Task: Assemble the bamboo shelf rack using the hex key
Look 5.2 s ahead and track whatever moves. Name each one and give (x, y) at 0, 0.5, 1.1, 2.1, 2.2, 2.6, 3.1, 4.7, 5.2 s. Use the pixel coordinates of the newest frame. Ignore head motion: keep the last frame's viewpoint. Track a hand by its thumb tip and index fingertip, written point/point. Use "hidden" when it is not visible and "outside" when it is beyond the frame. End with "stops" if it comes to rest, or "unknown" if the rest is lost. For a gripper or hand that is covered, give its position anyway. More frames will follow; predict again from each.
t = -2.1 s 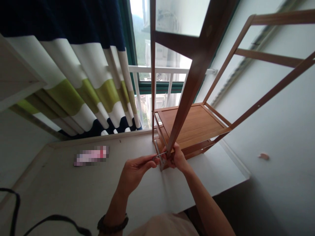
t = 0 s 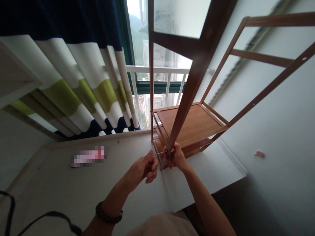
left hand: (153, 151)/(153, 170) (159, 161)/(154, 169) (156, 154)/(155, 168) (156, 152)/(161, 161) (157, 152)/(161, 161) (155, 152)/(157, 155) (153, 152)/(154, 155) (151, 156)/(155, 150) (152, 153)/(155, 152)
right hand: (173, 140)/(165, 153) (175, 140)/(166, 153) (174, 140)/(166, 153) (174, 137)/(166, 151) (174, 137)/(166, 151) (172, 137)/(164, 152) (170, 138)/(158, 153) unknown

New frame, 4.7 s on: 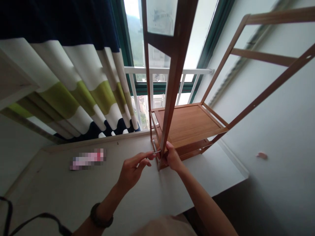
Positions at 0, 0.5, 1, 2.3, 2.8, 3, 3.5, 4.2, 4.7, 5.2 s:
L-shaped metal hex key: (156, 153) (155, 153) (140, 144) (136, 170) (130, 171) (128, 173) (129, 173) (130, 173) (133, 170) (135, 167)
small dark screw: (118, 144) (118, 144) (118, 144) (118, 144) (118, 144) (118, 144) hidden hidden hidden (117, 159)
left hand: (149, 160)/(153, 153) (150, 157)/(153, 156) (138, 150)/(142, 153) (134, 173)/(137, 173) (122, 150)/(119, 144) (121, 150)/(121, 145) (121, 150)/(120, 143) (121, 156)/(119, 150) (119, 163)/(120, 161) (118, 164)/(119, 159)

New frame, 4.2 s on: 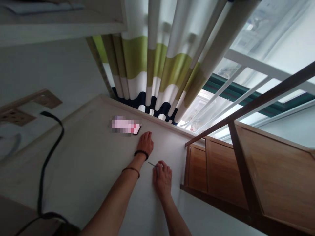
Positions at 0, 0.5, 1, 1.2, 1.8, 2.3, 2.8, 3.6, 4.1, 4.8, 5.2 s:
L-shaped metal hex key: (152, 164) (156, 164) (159, 162) (159, 162) (162, 163) (161, 163) (162, 163) (166, 170) (167, 174) (174, 162) (177, 160)
small dark screw: hidden hidden (147, 141) (149, 142) hidden hidden hidden (152, 145) hidden hidden (166, 144)
left hand: (151, 140)/(152, 133) (147, 146)/(147, 144) (145, 146)/(148, 142) (147, 147)/(149, 143) (153, 150)/(155, 149) (153, 150)/(155, 149) (154, 149)/(155, 147) (151, 150)/(153, 146) (150, 153)/(151, 151) (164, 144)/(164, 142) (168, 147)/(167, 142)
right hand: (156, 170)/(156, 166) (160, 168)/(159, 168) (160, 167)/(159, 163) (159, 167)/(158, 163) (164, 166)/(162, 166) (163, 167)/(162, 166) (164, 166)/(162, 165) (168, 175)/(164, 172) (168, 178)/(164, 175) (174, 165)/(169, 162) (175, 162)/(169, 161)

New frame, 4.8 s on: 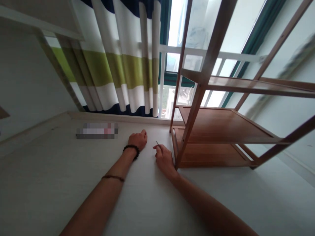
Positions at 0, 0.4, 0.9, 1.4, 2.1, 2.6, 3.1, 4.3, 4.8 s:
L-shaped metal hex key: (158, 145) (160, 142) (163, 136) (156, 146) stops
small dark screw: hidden (146, 131) (158, 130) (154, 131) (159, 136) (167, 125) stops
left hand: (145, 135)/(145, 136) (147, 132)/(147, 130) (164, 130)/(164, 130) (158, 131)/(159, 131) (162, 136)/(162, 134) (169, 125)/(169, 126) stops
right hand: (158, 147)/(153, 149) (159, 144)/(154, 148) (161, 138)/(157, 139) (159, 154)/(161, 143) (191, 152)/(187, 153) unknown

